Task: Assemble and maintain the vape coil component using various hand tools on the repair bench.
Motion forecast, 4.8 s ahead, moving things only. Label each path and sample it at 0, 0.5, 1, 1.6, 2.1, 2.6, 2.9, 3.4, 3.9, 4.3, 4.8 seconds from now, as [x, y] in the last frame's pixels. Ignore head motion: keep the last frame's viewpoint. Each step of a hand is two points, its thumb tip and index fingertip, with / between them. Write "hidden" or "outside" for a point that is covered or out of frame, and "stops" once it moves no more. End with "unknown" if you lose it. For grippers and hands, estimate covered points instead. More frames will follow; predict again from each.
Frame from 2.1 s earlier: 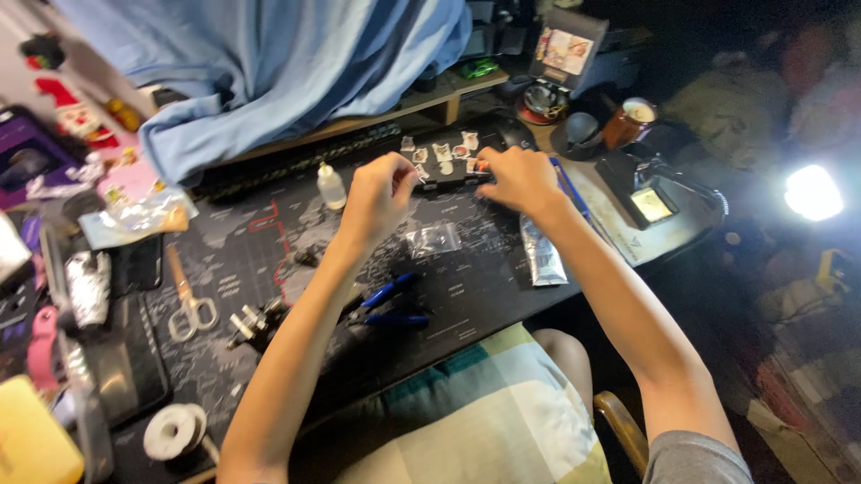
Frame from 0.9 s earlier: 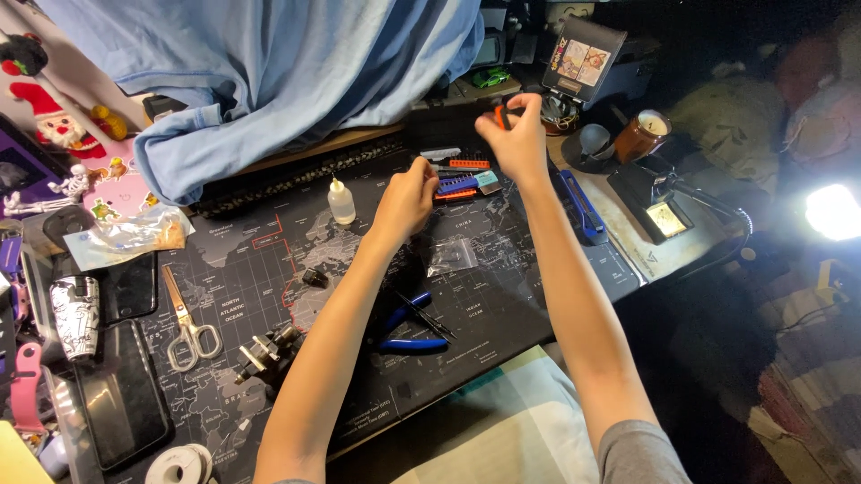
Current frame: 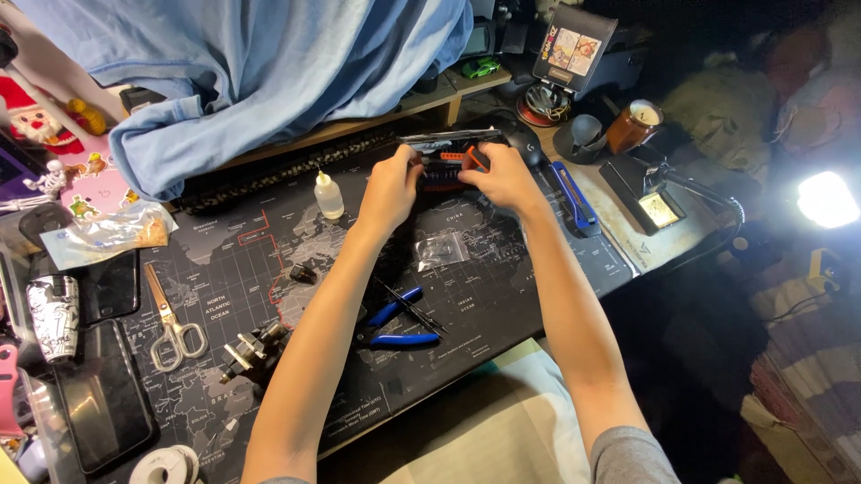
black bit case with cat stickers: [447, 161] [448, 160] [445, 157] [442, 157] [444, 150] [438, 156] [433, 148] [434, 145] [436, 149] [434, 162] [434, 158]
black and orange screwdriver: [476, 159] [474, 160] [471, 158] [469, 157] [468, 153] [464, 158] [461, 151] [462, 150] [465, 154] [468, 147] [462, 146]
left hand: [423, 166]/[418, 163] [417, 175]/[418, 170] [415, 176]/[420, 166] [409, 178]/[417, 168] [412, 174]/[421, 160] [402, 181]/[411, 174] [396, 170]/[403, 171] [397, 173]/[404, 174] [414, 179]/[411, 171] [407, 178]/[407, 158] [396, 165]/[395, 112]
right hand: [461, 177]/[468, 171] [459, 179]/[463, 174] [456, 177]/[460, 172] [455, 177]/[457, 167] [459, 174]/[456, 161] [452, 176]/[454, 172] [448, 170]/[447, 168] [448, 170]/[449, 168] [446, 174]/[448, 167] [471, 158]/[469, 152] [467, 161]/[463, 143]

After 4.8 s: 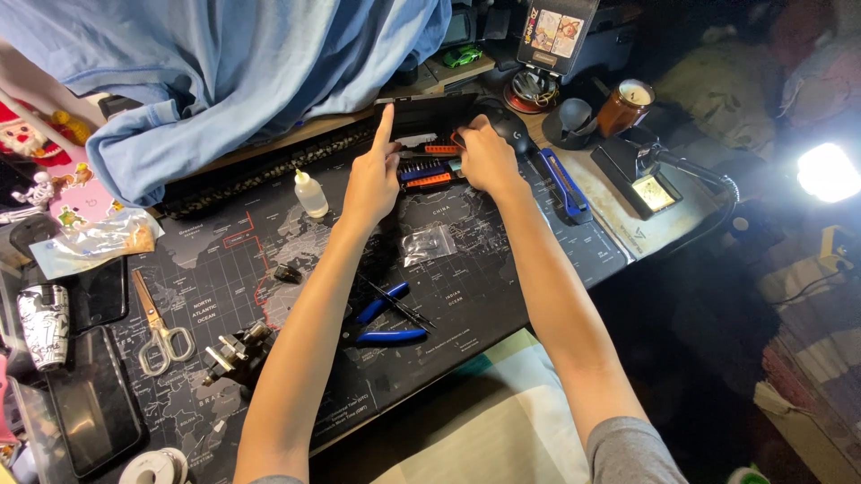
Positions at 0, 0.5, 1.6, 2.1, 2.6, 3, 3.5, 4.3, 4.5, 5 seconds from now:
black bit case with cat stickers: [430, 151] [432, 149] [435, 159] [435, 158] [433, 156] [428, 152] [427, 160] [421, 170] stops
black and orange screwdriver: [459, 137] [457, 137] [474, 144] [481, 138] [477, 135] [472, 138] [459, 149] stops
left hand: [392, 159]/[388, 106] [403, 142]/[405, 128] [431, 150]/[431, 140] [414, 148]/[430, 134] [429, 146]/[430, 131] [434, 146]/[430, 139] [423, 157]/[426, 150] [401, 165]/[399, 166] [399, 171]/[396, 170] [393, 178]/[392, 180]
right hand: [464, 152]/[459, 135] [464, 158]/[459, 141] [461, 154]/[459, 115] [460, 149]/[467, 110] [454, 148]/[462, 106] [445, 153]/[457, 107] [442, 160]/[442, 125] [463, 157]/[463, 155] [463, 156]/[462, 155] [451, 156]/[458, 143]

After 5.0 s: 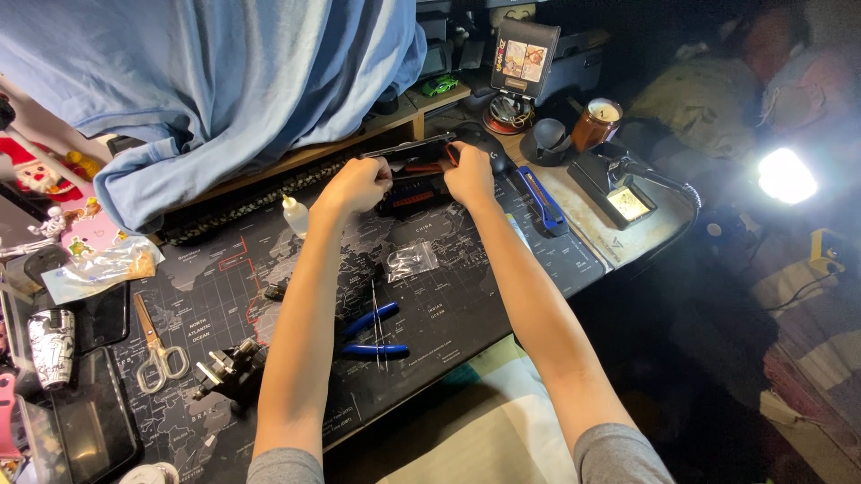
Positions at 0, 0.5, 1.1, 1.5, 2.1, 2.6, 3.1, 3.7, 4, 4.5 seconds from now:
black and orange screwdriver: [452, 155] [439, 168] [411, 228] [399, 255] [400, 262] [392, 263] [476, 203] [398, 188] [404, 186] [392, 191]
left hand: [387, 187]/[386, 188] [345, 174]/[347, 164] [319, 251]/[323, 252] [345, 281]/[349, 279] [346, 279]/[347, 281] [303, 289]/[303, 283] [195, 315]/[205, 307] [278, 281]/[279, 281] [304, 280]/[307, 279] [312, 282]/[315, 283]
right hand: [442, 165]/[448, 153] [435, 176]/[442, 179] [430, 215]/[420, 212] [424, 249]/[408, 244] [423, 259]/[409, 251] [402, 268]/[404, 255] [476, 209]/[486, 200] [393, 197]/[391, 185] [402, 188]/[404, 180] [389, 199]/[388, 186]

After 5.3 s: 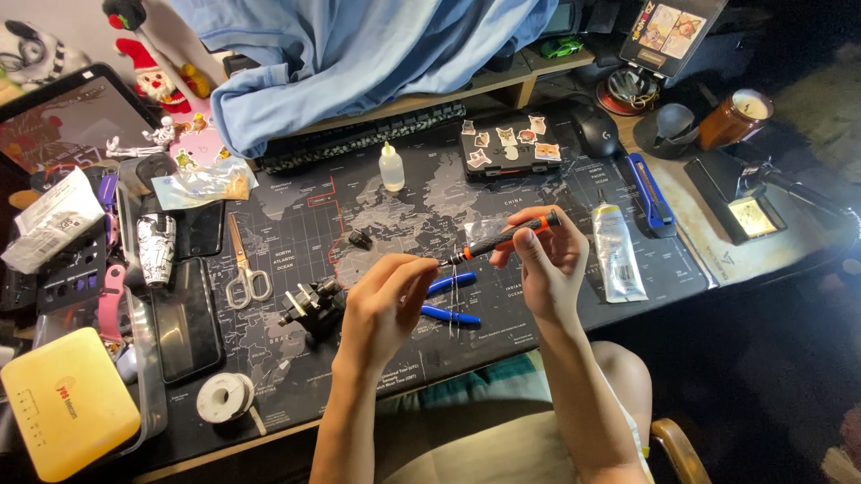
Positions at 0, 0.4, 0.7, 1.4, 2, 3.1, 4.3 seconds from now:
black and orange screwdriver: [500, 239] [575, 299] [599, 332] [572, 327] [579, 324] [542, 292] [485, 243]
olive metal vape body: [387, 276] [387, 276] [387, 276] [387, 276] [387, 276] [395, 285] [461, 305]
left hand: [431, 269]/[442, 264] [467, 295]/[473, 301] [479, 307]/[493, 322] [479, 311]/[491, 324] [483, 332]/[496, 290] [420, 274]/[413, 269] [477, 308]/[464, 290]
right hand: [521, 228]/[509, 224] [612, 318]/[611, 286] [627, 357]/[615, 319] [592, 357]/[587, 319] [595, 356]/[590, 314] [556, 307]/[594, 260] [506, 276]/[525, 267]

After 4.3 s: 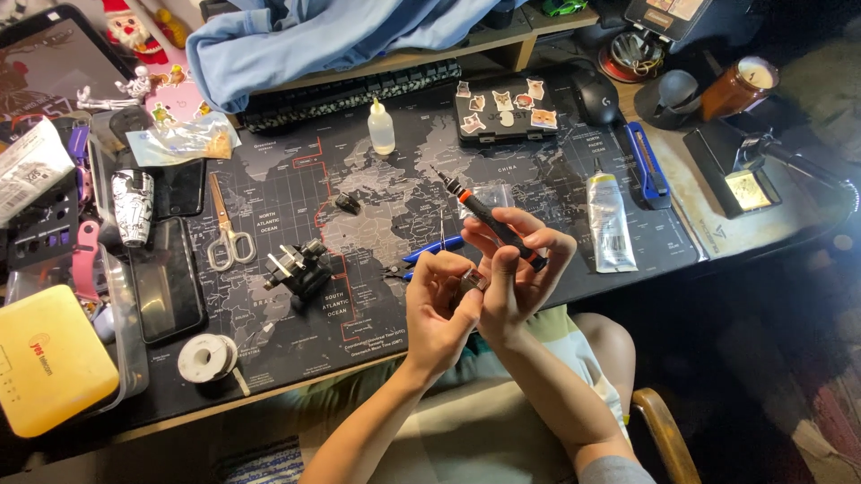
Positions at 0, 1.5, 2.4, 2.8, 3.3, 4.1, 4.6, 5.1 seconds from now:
black and orange screwdriver: [491, 219] [491, 229] [494, 230] [497, 229] [500, 223] [498, 224] [499, 224] [479, 241]
left hand: [479, 287]/[466, 268] [475, 292]/[464, 277] [471, 287]/[469, 271] [477, 281]/[475, 268] [481, 286]/[478, 267] [477, 288]/[479, 267] [480, 292]/[479, 271] [457, 302]/[457, 275]
right hand: [513, 255]/[532, 246] [510, 260]/[529, 251] [508, 258]/[531, 251] [511, 258]/[533, 251] [517, 255]/[540, 247] [515, 257]/[538, 250] [514, 258]/[536, 249] [498, 276]/[518, 265]

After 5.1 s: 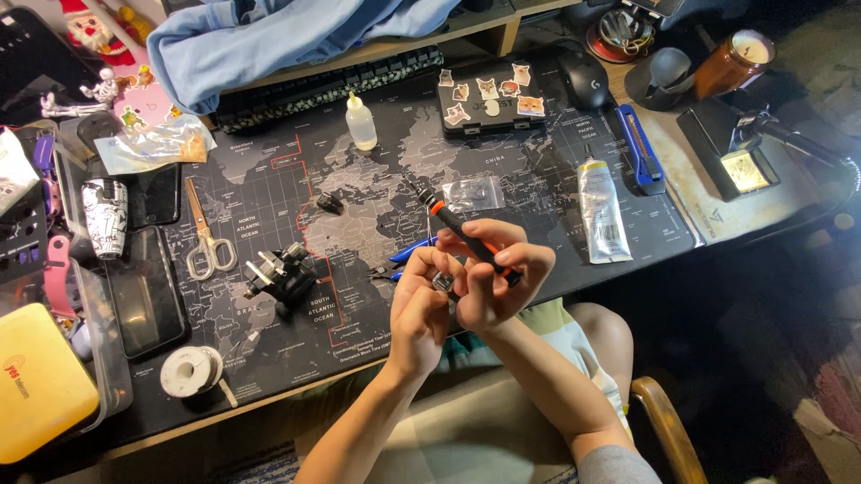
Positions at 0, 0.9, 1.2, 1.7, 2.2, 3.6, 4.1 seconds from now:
black and orange screwdriver: [467, 235] [496, 210] [534, 215] [548, 229] [471, 251] [486, 247] [502, 276]
olive metal vape body: [443, 286] [464, 280] [459, 287] [455, 296] [442, 277] [464, 292] [484, 315]
left hand: [448, 298]/[447, 271] [466, 283]/[479, 247] [463, 273]/[452, 226] [449, 273]/[445, 261] [431, 271]/[429, 268] [456, 290]/[454, 282] [462, 319]/[464, 306]
right hand: [488, 271]/[508, 259] [532, 236]/[542, 227] [569, 242]/[582, 227] [579, 253]/[599, 251] [482, 292]/[503, 286] [510, 272]/[514, 264] [533, 297]/[524, 278]

